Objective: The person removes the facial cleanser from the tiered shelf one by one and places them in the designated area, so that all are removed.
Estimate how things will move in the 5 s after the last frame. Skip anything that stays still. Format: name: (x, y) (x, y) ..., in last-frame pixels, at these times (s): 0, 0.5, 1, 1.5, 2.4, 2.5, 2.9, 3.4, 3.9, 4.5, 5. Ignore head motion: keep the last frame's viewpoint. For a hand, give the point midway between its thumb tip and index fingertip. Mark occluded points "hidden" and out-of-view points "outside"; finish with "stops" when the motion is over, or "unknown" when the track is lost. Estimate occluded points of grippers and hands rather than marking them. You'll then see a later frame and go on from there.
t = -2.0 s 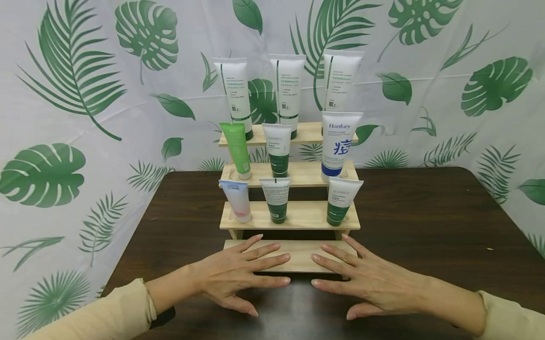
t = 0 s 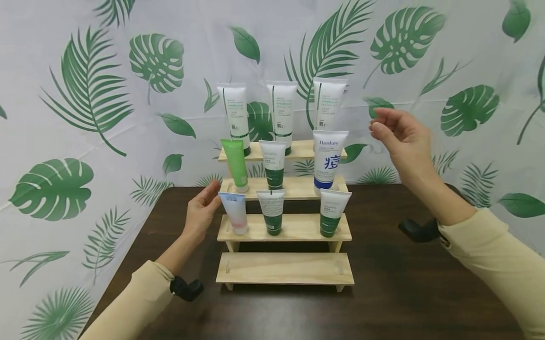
tall white tube with green cap: (327, 113) (327, 113) (327, 113) (343, 105) (395, 177) (393, 186) (384, 209) (381, 219) stops
right hand: (375, 120) (343, 106) (334, 109) (349, 103) (402, 166) (399, 176) (388, 198) (385, 207) (384, 211) stops

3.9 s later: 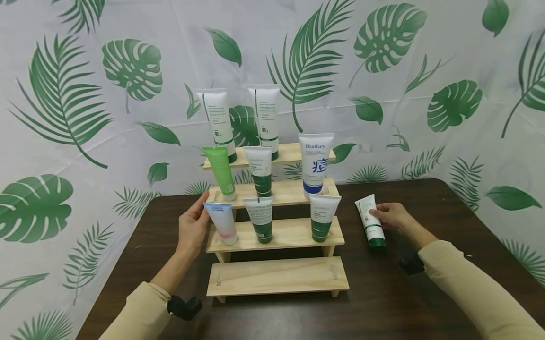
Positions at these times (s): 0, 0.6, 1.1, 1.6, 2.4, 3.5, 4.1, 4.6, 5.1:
tall white tube with green cap: (267, 121) (267, 121) (267, 121) (267, 121) (267, 121) (268, 121) (267, 122) (276, 112) (323, 92)
right hand: (375, 210) (377, 211) (377, 212) (383, 198) (356, 109) (278, 96) (273, 103) (284, 92) (335, 75)

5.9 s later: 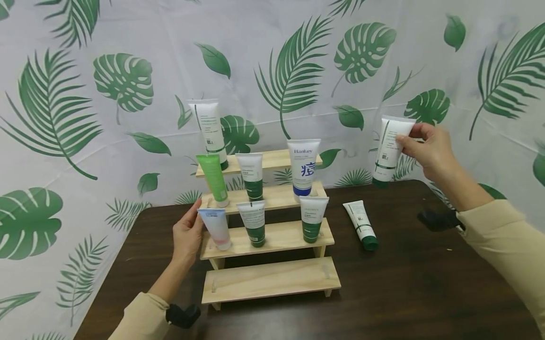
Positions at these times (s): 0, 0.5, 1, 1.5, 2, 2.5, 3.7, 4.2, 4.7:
tall white tube with green cap: (391, 150) (397, 197) (391, 212) (387, 217) (384, 218) (384, 218) (389, 223) stops
right hand: (399, 133) (404, 178) (394, 193) (389, 199) (387, 201) (386, 202) (397, 187) (382, 135) (325, 100)

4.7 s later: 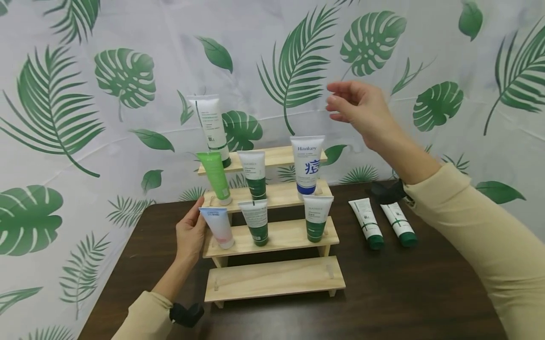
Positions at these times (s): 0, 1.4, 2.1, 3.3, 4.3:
tall white tube with green cap: (212, 130) (214, 130) (214, 130) (264, 105) (364, 120)
right hand: (330, 94) (219, 114) (215, 117) (269, 89) (374, 105)

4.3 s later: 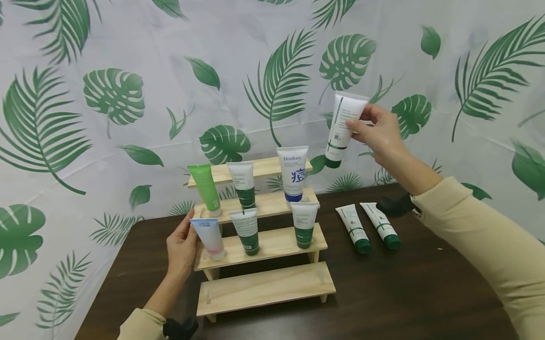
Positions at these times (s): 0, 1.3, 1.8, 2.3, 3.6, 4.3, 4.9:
tall white tube with green cap: (342, 129) (399, 200) (395, 205) (393, 206) (398, 208) (398, 203) (398, 203)
right hand: (350, 116) (408, 190) (403, 198) (402, 201) (407, 206) (390, 176) (341, 158)

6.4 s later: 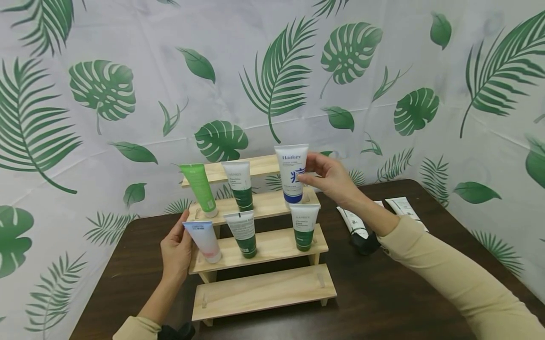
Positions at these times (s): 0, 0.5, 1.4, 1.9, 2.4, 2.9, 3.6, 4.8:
white and blue Hankey tube: (292, 175) (293, 175) (353, 157) (398, 163) (418, 185) (434, 203) (432, 213) (433, 216)
right hand: (300, 169) (300, 171) (359, 152) (404, 154) unknown

